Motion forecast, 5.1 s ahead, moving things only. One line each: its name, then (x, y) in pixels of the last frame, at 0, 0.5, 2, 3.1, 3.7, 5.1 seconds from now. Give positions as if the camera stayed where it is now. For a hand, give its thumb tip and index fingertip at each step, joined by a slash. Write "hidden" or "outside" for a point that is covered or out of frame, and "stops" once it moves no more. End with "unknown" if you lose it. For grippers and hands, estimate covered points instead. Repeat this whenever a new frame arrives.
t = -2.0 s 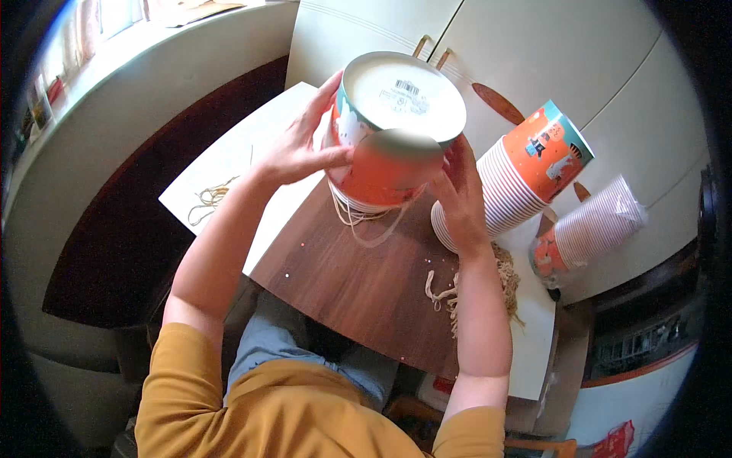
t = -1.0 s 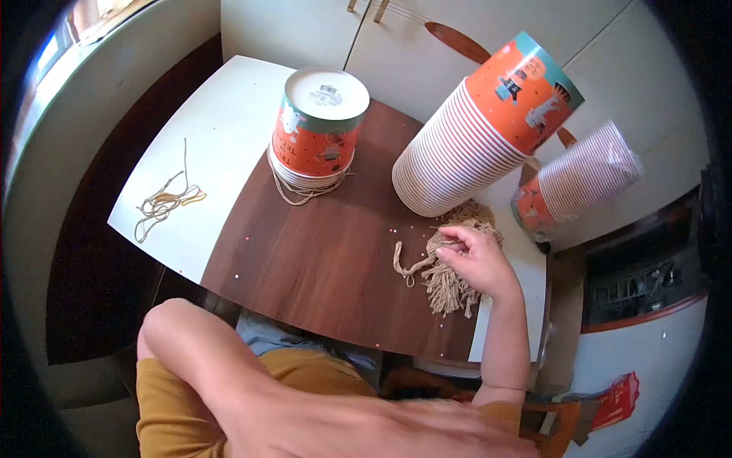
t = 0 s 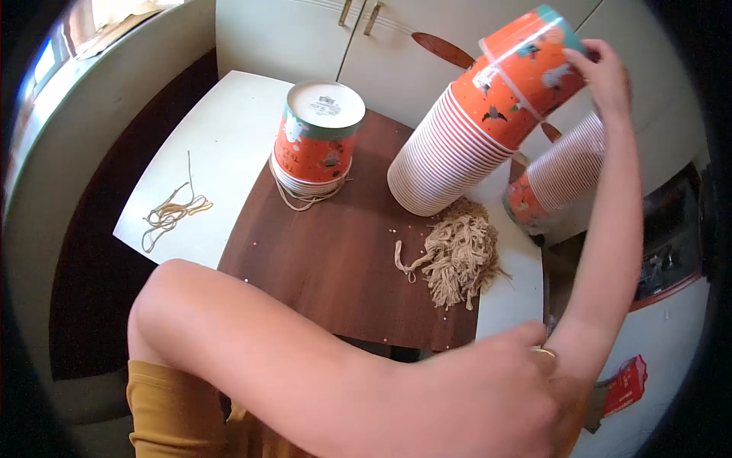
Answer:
orange and teal paper bucket: (532, 61) (494, 206) (355, 277) (355, 277) (355, 277) (356, 269)
piece of twine: hidden hidden hidden (453, 214) (392, 245) (321, 221)
left hand: (527, 457)/(545, 429) (366, 280)/(378, 224) (303, 234)/(305, 216) (426, 253)/(425, 247) (371, 257)/(353, 251) (308, 225)/(318, 216)
right hand: (563, 48)/(576, 43) (516, 247)/(514, 223) (455, 241)/(452, 237) (472, 181)/(460, 187) (392, 259)/(382, 207) (326, 226)/(328, 234)

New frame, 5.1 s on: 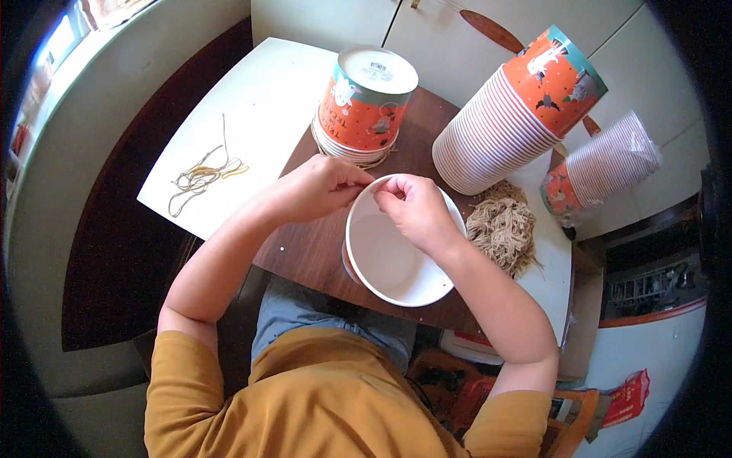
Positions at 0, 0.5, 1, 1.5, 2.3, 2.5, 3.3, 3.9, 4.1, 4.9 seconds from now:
orange and teal paper bucket: (403, 243) (410, 233) (419, 221) (424, 217) (425, 214) (425, 213) (407, 211) (370, 188) stops
piece of twine: (373, 189) (393, 215) (382, 243) (387, 258) (369, 290) (370, 291) (372, 275) (357, 265) (356, 260) (367, 261)
left hand: (360, 191)/(371, 183) (349, 206)/(351, 203) (353, 212)/(362, 220) (379, 260)/(387, 246) (373, 267)/(375, 262) (373, 270)/(379, 262) (380, 270)/(374, 265) (365, 257)/(360, 253) (360, 257)/(357, 251) (358, 268)/(364, 257)
right hand: (377, 194)/(378, 203) (388, 241)/(399, 212) (401, 281)/(417, 274) (376, 274)/(385, 268) (399, 259)/(392, 227) (397, 252)/(388, 228) (394, 277)/(400, 270) (378, 258)/(367, 250) (381, 252)/(368, 243) (378, 248)/(366, 246)

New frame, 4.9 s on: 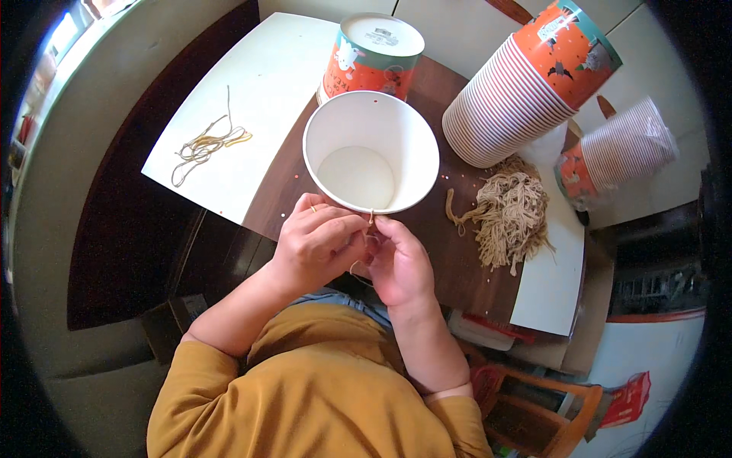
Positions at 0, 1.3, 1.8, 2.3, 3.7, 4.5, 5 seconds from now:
orange and teal paper bucket: (371, 153) (382, 169) (396, 192) (445, 226) (448, 226) (459, 223) (451, 224)
piece of twine: (369, 228) (376, 237) (351, 218) (384, 192) (443, 242) (415, 196) (409, 247)
left hand: (359, 235)/(365, 223) (361, 241)/(367, 231) (267, 156)/(273, 162) (267, 104)/(274, 105) (414, 175)/(420, 171) (407, 198)/(408, 190) (374, 243)/(370, 243)
right hand: (383, 216)/(369, 214) (367, 231)/(372, 224) (417, 256)/(420, 253) (492, 276)/(491, 271) (436, 185)/(436, 190) (419, 195)/(419, 203) (424, 290)/(440, 264)

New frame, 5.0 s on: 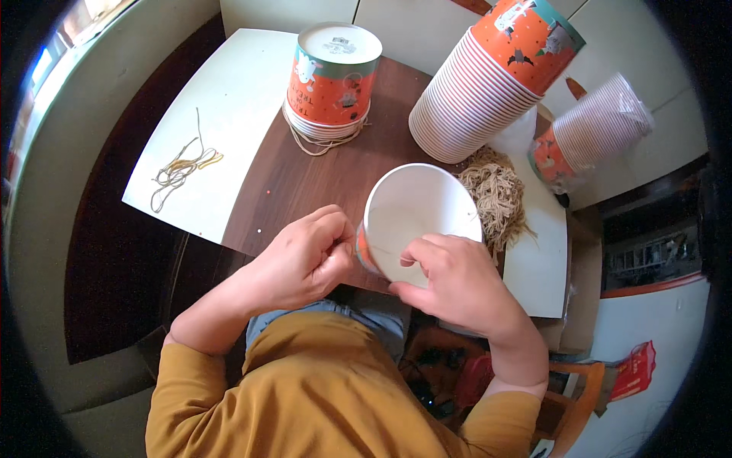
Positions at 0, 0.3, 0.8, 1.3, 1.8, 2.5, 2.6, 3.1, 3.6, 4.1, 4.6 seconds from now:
orange and teal paper bucket: (419, 223) (416, 208) (411, 219) (410, 208) (409, 208) (382, 190) (360, 182) (348, 174) (338, 177) (339, 178) (323, 176)
piece of twine: (380, 250) (386, 250) (373, 245) (364, 221) (364, 222) (354, 248) (353, 244) (340, 234) (333, 219) (338, 220) (332, 235)
left hand: (343, 249)/(341, 250) (363, 235)/(362, 246) (376, 243)/(381, 239) (360, 239)/(366, 239) (356, 241)/(362, 234) (344, 255)/(342, 249) (343, 253)/(342, 248) (340, 251)/(336, 244) (333, 251)/(332, 246) (333, 259)/(338, 247) (328, 258)/(328, 252)
right hand: (400, 289)/(413, 263) (401, 270)/(411, 261) (368, 236)/(374, 225) (389, 253)/(380, 231) (375, 251)/(377, 241) (368, 263)/(369, 255) (363, 258)/(364, 247) (355, 243)/(347, 239) (354, 246)/(350, 246) (354, 248)/(345, 249) (348, 240)/(336, 238)

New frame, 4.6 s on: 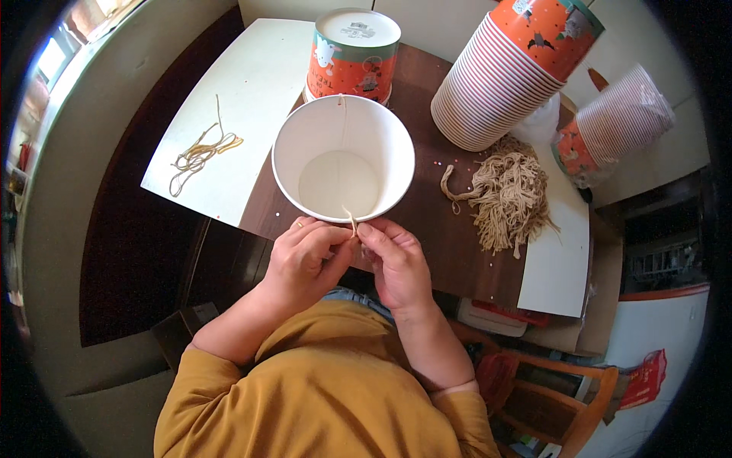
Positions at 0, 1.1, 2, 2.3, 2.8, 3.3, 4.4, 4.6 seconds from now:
orange and teal paper bucket: (343, 159) (339, 157) (344, 169) (369, 176) (357, 174) (311, 66) (357, 54) (357, 54)
piece of twine: (351, 219) (334, 205) (341, 183) (344, 180) (360, 183) (327, 199) hidden hidden
left hand: (346, 242)/(347, 236) (335, 237)/(331, 234) (343, 241)/(341, 245) (297, 219)/(311, 233) (313, 300)/(327, 288) (226, 83)/(250, 33) (423, 354)/(519, 287) outside/(532, 420)
right hand: (368, 224)/(355, 223) (373, 218)/(370, 212) (336, 248)/(347, 237) (344, 245)/(352, 241) (406, 148)/(409, 130) (426, 124)/(414, 41) (561, 8)/outside (561, 1)/outside

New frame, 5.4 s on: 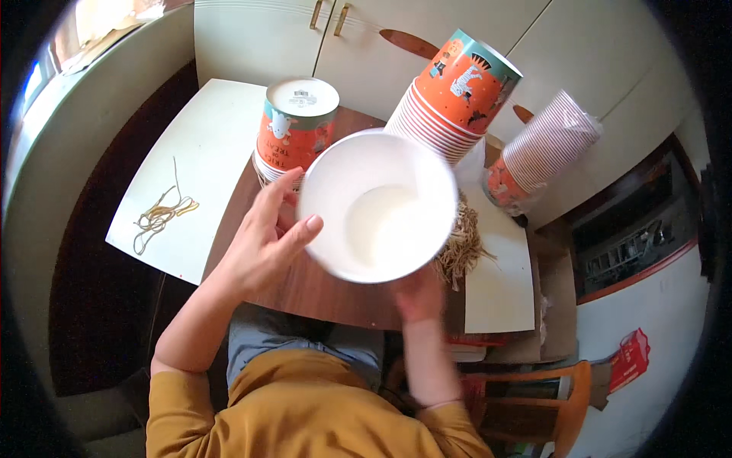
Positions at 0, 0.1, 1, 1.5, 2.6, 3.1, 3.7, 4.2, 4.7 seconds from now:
orange and teal paper bucket: (376, 206) (354, 219) (321, 248) (321, 248) (321, 248) (321, 248) (321, 248) (321, 248) (314, 262)
piece of twine: hidden hidden hidden hidden (485, 237) (396, 232) (380, 167) (278, 197) hidden
bundle of twine strands: (460, 243) (460, 243) (460, 243) (473, 216) (433, 240) stops
left hand: (313, 226)/(291, 175) (307, 218)/(296, 184) (276, 214)/(274, 188) (275, 224)/(276, 201) (271, 235)/(274, 213) (384, 261)/(389, 230) (354, 176)/(354, 167) (282, 209)/(284, 198) (294, 206)/(283, 205)
right hand: (428, 241)/(416, 229) (395, 263)/(382, 249) (453, 184)/(459, 179) (507, 201)/(510, 182) (476, 204)/(476, 204) (420, 229)/(415, 226) (390, 172)/(388, 161) (431, 150)/(428, 146) (347, 227)/(352, 227)

